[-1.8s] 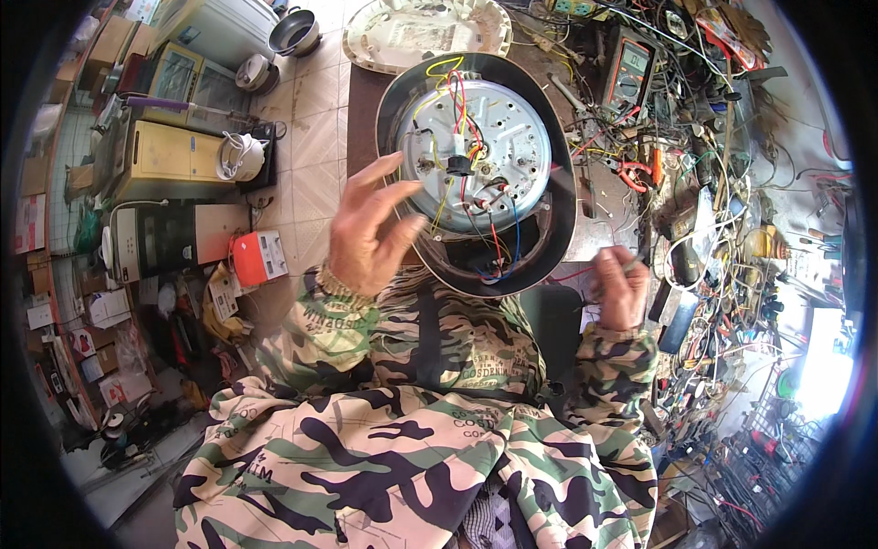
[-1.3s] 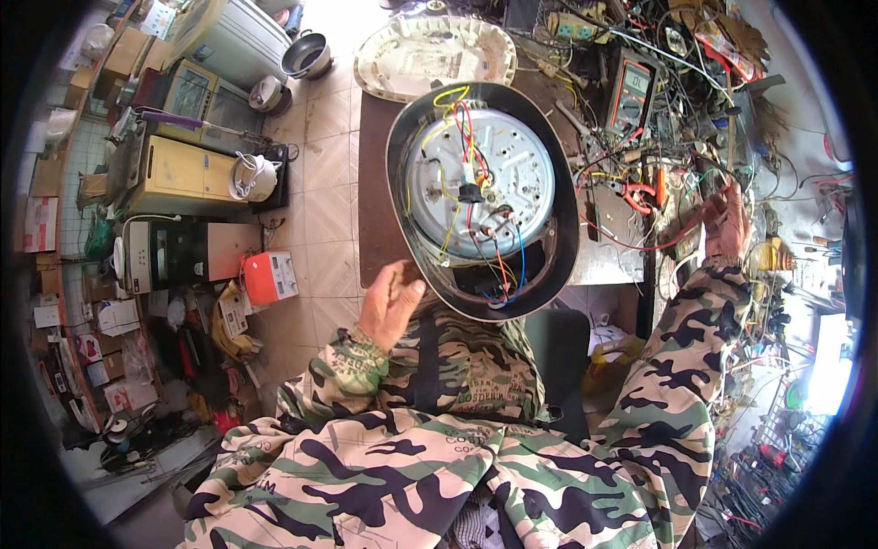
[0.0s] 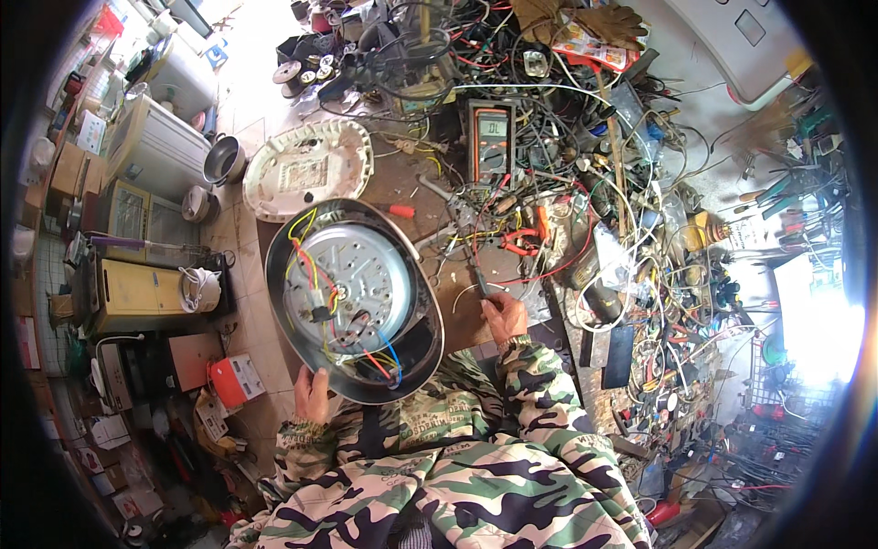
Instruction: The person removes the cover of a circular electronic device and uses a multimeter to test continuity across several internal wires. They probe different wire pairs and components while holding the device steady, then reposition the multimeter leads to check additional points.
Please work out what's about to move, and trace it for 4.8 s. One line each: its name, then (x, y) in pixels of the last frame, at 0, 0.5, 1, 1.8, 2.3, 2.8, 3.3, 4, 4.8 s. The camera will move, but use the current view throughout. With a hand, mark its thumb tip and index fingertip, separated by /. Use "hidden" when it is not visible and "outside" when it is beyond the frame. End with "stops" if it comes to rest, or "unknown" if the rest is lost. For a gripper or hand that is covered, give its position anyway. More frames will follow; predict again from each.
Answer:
open rice cooker body with exposed wiring: (354, 299) (357, 301) (367, 295) (371, 291) (375, 292) (361, 297) (359, 299) (361, 298) (367, 299)
orange-handled screwdriver: (542, 217) (545, 220) (567, 218) (475, 412) (425, 404) (431, 372) (433, 363) stops
left hand: (320, 371)/(323, 361) (324, 365)/(328, 362) (340, 361)/(336, 357) (341, 360)/(335, 336) (342, 369)/(342, 343) (332, 372)/(340, 346) (327, 376)/(338, 348) (331, 376)/(339, 348) (341, 382)/(340, 356)
right hand: (484, 302)/(486, 299) (541, 226)/(556, 230) (568, 216)/(584, 224) (542, 414)/(594, 382) (477, 406)/(501, 387) (459, 372)/(476, 355) (458, 366)/(470, 348) (453, 375)/(472, 361) (457, 374)/(472, 366)

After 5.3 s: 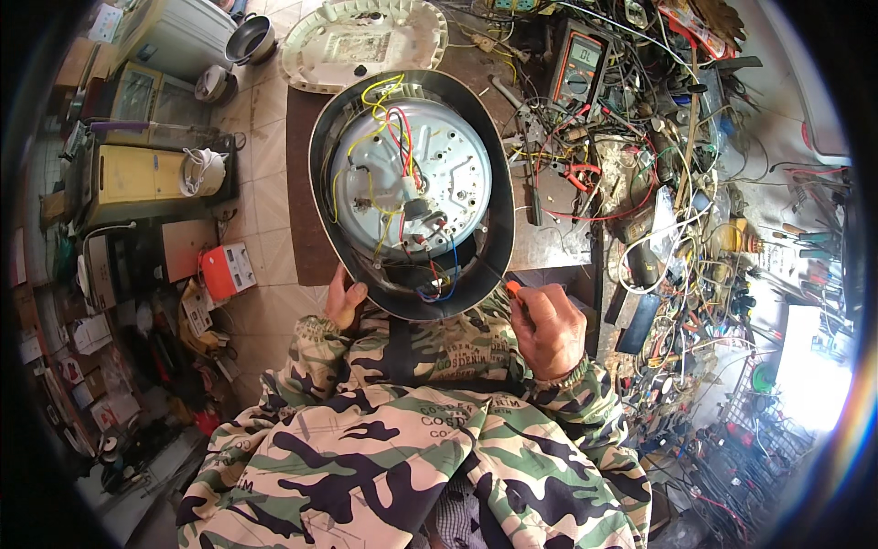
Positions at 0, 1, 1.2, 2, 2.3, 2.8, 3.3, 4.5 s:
orange-handled screwdriver: (510, 285) (521, 289) (510, 285) (511, 287) (529, 287) (529, 283) (510, 279) (519, 276)
left hand: (360, 285)/(358, 255) (344, 116)/(354, 94) (347, 116)/(357, 96) (347, 118)/(357, 94) stops
right hand: (517, 304)/(521, 295) (520, 297)/(521, 281) (520, 302)/(518, 290) (517, 304)/(522, 285) (529, 298)/(532, 283) (530, 288)/(535, 278) (523, 304)/(524, 279) (525, 295)/(533, 274)

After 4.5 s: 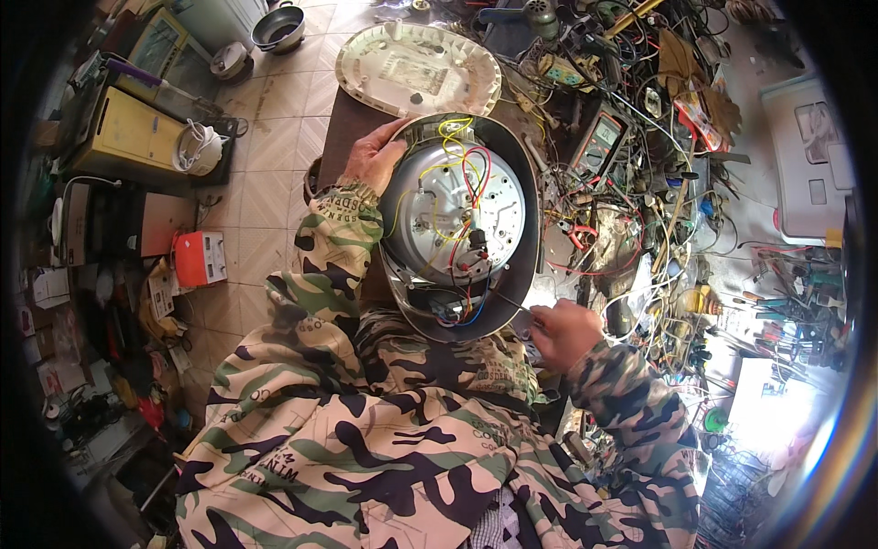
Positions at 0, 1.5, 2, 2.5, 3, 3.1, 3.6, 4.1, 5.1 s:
open rice cooker body with exposed wiring: (461, 226) (460, 229) (458, 230) (455, 225) (450, 222) (447, 219) stops
left hand: (403, 144)/(414, 120) (400, 151)/(413, 128) (396, 155)/(404, 131) (392, 154)/(402, 130) (381, 151)/(388, 124) (377, 146)/(387, 123) (374, 145)/(385, 120) (375, 140)/(379, 121) (362, 178)/(356, 156)
right hand: (536, 331)/(544, 314) (539, 331)/(542, 321) (542, 316)/(567, 321) (527, 322)/(549, 307) (534, 314)/(557, 310) (535, 319)/(554, 325) (538, 326)/(545, 316) (541, 323)/(551, 306) (545, 327)/(556, 296)

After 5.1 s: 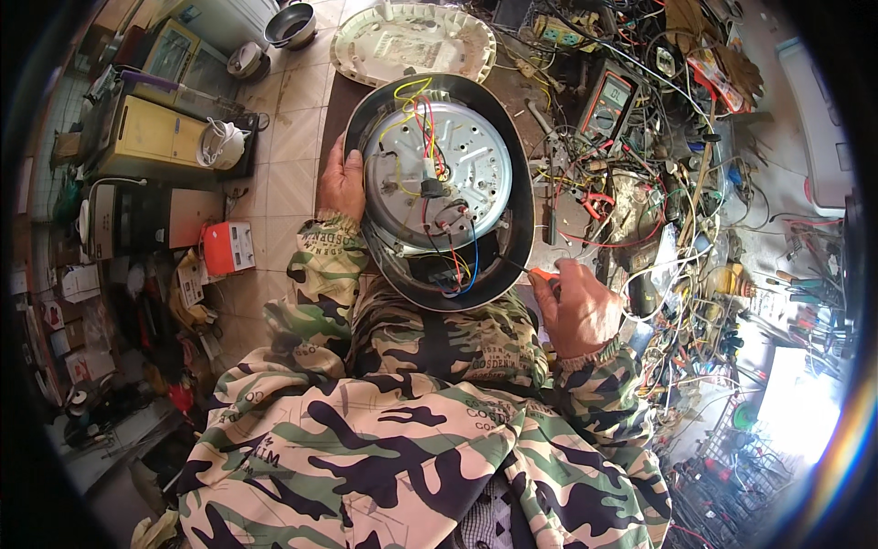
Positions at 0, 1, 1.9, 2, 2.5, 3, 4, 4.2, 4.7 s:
orange-handled screwdriver: (536, 273) (527, 273) (535, 275) (538, 273) (563, 282) (596, 319) (518, 275) (514, 272) (522, 278)
left hand: (353, 151)/(349, 132) (356, 174)/(344, 154) (355, 176)/(344, 155) (354, 176)/(344, 156) (348, 188)/(331, 163) (490, 278)/(492, 253) (358, 140)/(329, 135) (364, 117)/(350, 115) (376, 124)/(375, 115)
right hand: (542, 296)/(552, 262) (526, 286)/(543, 256) (542, 288)/(551, 271) (548, 288)/(557, 270) (581, 298)/(593, 284) (624, 338)/(644, 324) (531, 289)/(537, 275) (523, 287)/(525, 273) (523, 291)/(544, 287)

